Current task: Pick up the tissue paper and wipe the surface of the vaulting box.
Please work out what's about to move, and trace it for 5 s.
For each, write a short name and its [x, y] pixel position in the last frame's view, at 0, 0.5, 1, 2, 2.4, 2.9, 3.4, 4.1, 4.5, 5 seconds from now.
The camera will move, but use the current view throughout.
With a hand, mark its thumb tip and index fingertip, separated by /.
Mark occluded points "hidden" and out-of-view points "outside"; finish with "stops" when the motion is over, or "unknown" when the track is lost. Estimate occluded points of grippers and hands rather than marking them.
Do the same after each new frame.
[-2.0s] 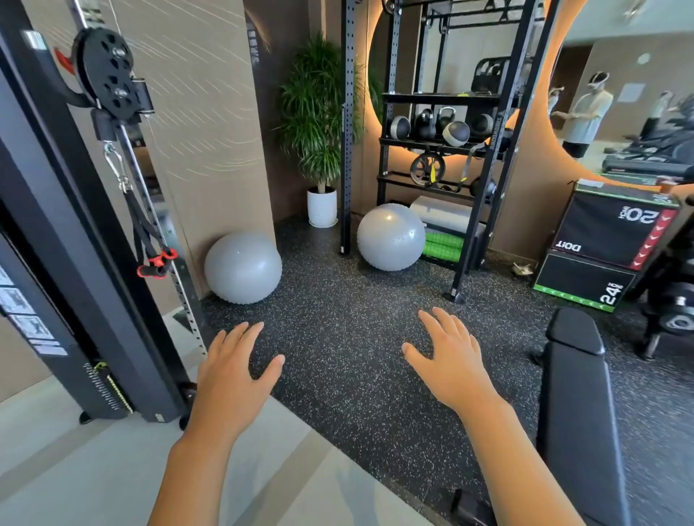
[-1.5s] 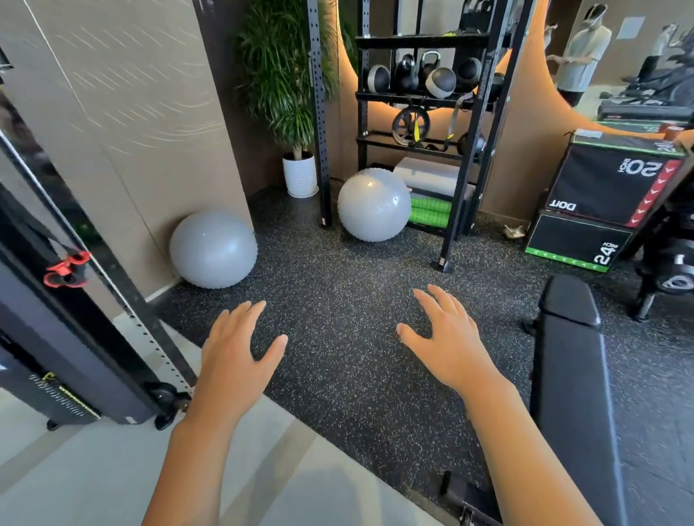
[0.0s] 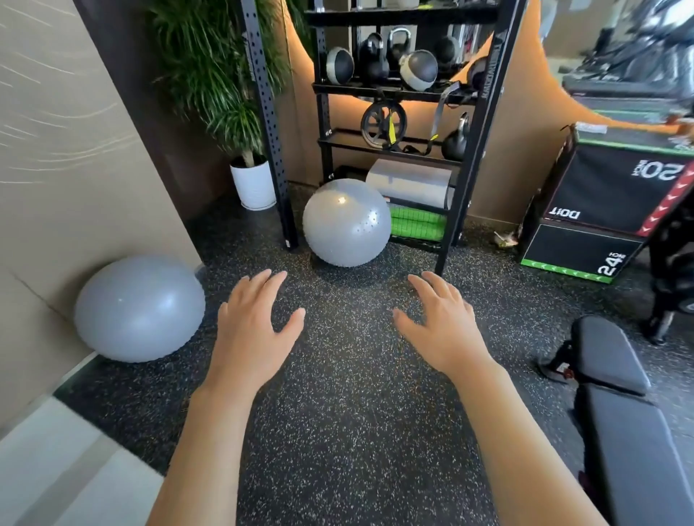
left hand: [300, 306]/[282, 271] [376, 235]/[364, 209] [481, 178]/[467, 161] [534, 142]/[530, 130] [543, 129]/[540, 119] [574, 122]/[570, 114] [590, 117]/[587, 110] [581, 106]/[581, 100] [584, 102]/[583, 97] [596, 103]/[592, 99]
right hand: [396, 307]/[411, 272] [447, 246]/[462, 223] [534, 189]/[541, 175] [577, 153]/[590, 146] [577, 140]/[591, 133] [603, 131]/[615, 126] [619, 124]/[626, 120] [606, 107]/[614, 105] [606, 106]/[613, 103] [618, 105]/[622, 104]

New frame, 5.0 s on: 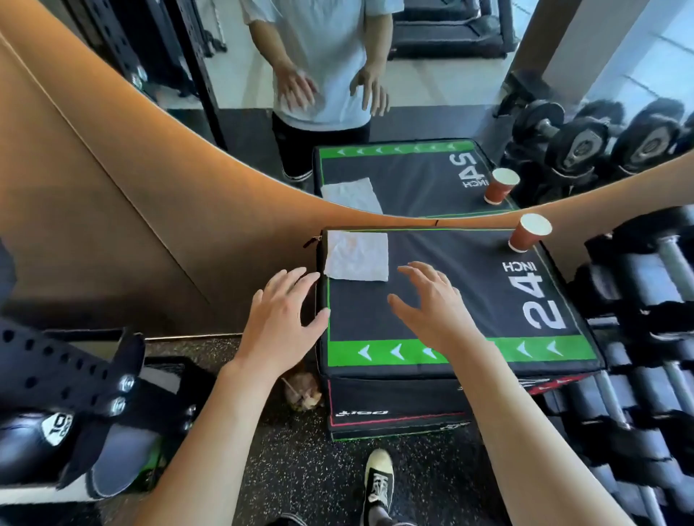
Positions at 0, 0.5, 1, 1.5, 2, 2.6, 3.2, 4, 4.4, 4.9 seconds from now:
white tissue paper: [357, 256] [357, 256] [356, 253] [383, 290] [383, 311] [395, 325] [382, 327] [378, 331] [376, 340] [417, 366]
left hand: [324, 306]/[315, 271] [336, 283]/[327, 262] [348, 289]/[342, 268] [360, 329]/[360, 303] [357, 350]/[365, 329] [365, 342]/[373, 320] [341, 338]/[350, 316] [338, 338]/[349, 318] [336, 344]/[348, 326] [365, 348]/[378, 336]
right hand: [391, 295]/[401, 268] [379, 275]/[383, 257] [366, 272]/[371, 258] [391, 320]/[393, 306] [387, 318]/[392, 296] [407, 338]/[415, 316] [364, 333]/[393, 303] [363, 341]/[388, 308] [366, 344]/[385, 332] [405, 358]/[423, 376]

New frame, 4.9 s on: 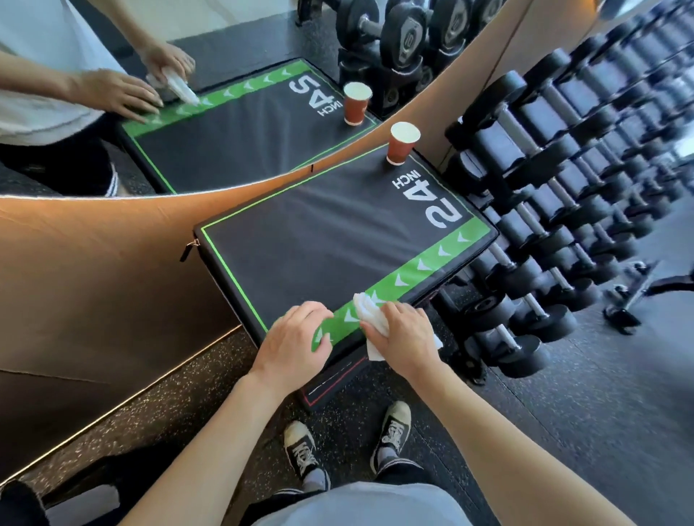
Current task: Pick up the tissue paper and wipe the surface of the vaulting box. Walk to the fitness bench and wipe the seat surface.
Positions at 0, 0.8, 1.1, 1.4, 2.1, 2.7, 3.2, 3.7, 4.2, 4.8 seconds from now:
white tissue paper: [375, 320] [644, 451] outside outside outside outside outside outside outside outside
left hand: [324, 336]/[329, 317] [579, 433]/[590, 410] [692, 515]/outside outside outside outside outside outside outside outside
right hand: [364, 321]/[386, 325] [639, 448]/[652, 461] outside outside outside outside outside outside outside outside

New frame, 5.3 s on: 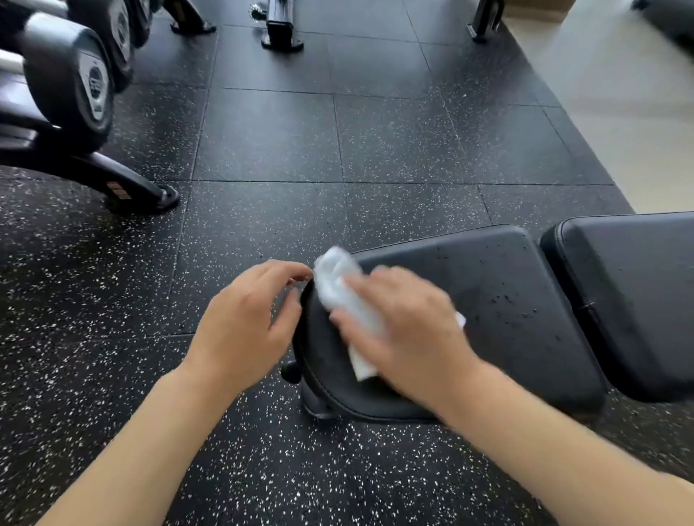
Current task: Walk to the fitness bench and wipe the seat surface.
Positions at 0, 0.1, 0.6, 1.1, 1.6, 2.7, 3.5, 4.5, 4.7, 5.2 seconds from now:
white tissue paper: [352, 300] [320, 366] [335, 322] [386, 318] [535, 327] [523, 257] [423, 265] [444, 240] [331, 330] [356, 286]
left hand: [293, 290]/[305, 273] [286, 282]/[296, 265] [298, 290]/[317, 266] [330, 291]/[348, 266] [431, 337]/[444, 311] [410, 292]/[420, 267] [392, 280]/[394, 253] [339, 278]/[350, 250] [317, 279]/[334, 264] [306, 280]/[322, 270]
right hand: [339, 309]/[348, 288] [313, 375]/[320, 347] [330, 326]/[339, 300] [378, 328]/[389, 305] [534, 329]/[541, 315] [515, 254]/[521, 257] [415, 278]/[425, 261] [431, 228]/[447, 223] [310, 340]/[346, 325] [346, 284]/[362, 262]

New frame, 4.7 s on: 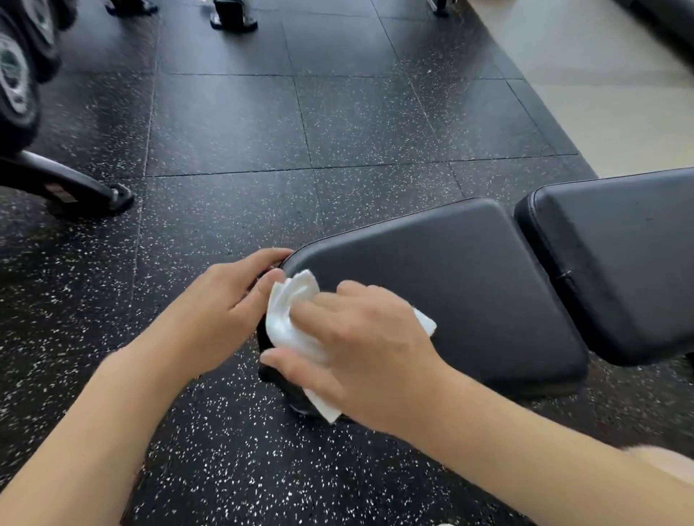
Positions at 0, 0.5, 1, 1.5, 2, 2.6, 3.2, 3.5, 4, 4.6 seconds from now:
white tissue paper: [298, 328] [324, 275] [423, 213] [500, 229] [547, 298] [518, 342] [355, 241] [501, 212] [317, 222] [304, 223]
left hand: [280, 271]/[300, 253] [268, 274]/[287, 261] [290, 271]/[299, 247] [363, 283]/[364, 246] [457, 308]/[458, 265] [396, 307]/[405, 268] [327, 285]/[323, 251] [344, 273]/[312, 241] [318, 265]/[295, 264] [316, 277]/[292, 270]
right hand: [275, 340]/[315, 319] [313, 274]/[330, 249] [402, 206]/[422, 192] [480, 224]/[493, 211] [540, 295]/[541, 286] [515, 354]/[529, 339] [352, 262]/[372, 243] [495, 218]/[512, 214] [312, 224]/[342, 231] [293, 232]/[329, 227]

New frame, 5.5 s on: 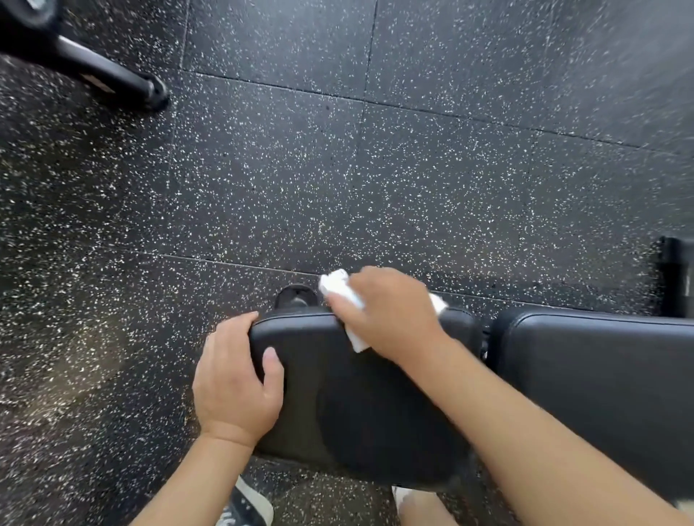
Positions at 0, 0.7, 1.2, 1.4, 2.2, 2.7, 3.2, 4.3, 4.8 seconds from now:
white tissue paper: [347, 296] [280, 308] [206, 341] [188, 411] [309, 338] [453, 319] [472, 281] [487, 361] [484, 404]
left hand: [267, 347]/[254, 316] [264, 351]/[253, 326] [240, 436]/[213, 395] [255, 451]/[250, 430] [260, 413]/[228, 365] [426, 331]/[407, 304] [414, 333]/[408, 300] [418, 375]/[454, 331] [413, 373]/[453, 329]
right hand: [330, 293]/[366, 308] [256, 298]/[303, 312] [192, 345]/[226, 347] [187, 436]/[213, 419] [304, 347]/[325, 332] [452, 335]/[459, 327] [470, 286]/[477, 293] [480, 367]/[495, 362] [478, 403]/[481, 411]

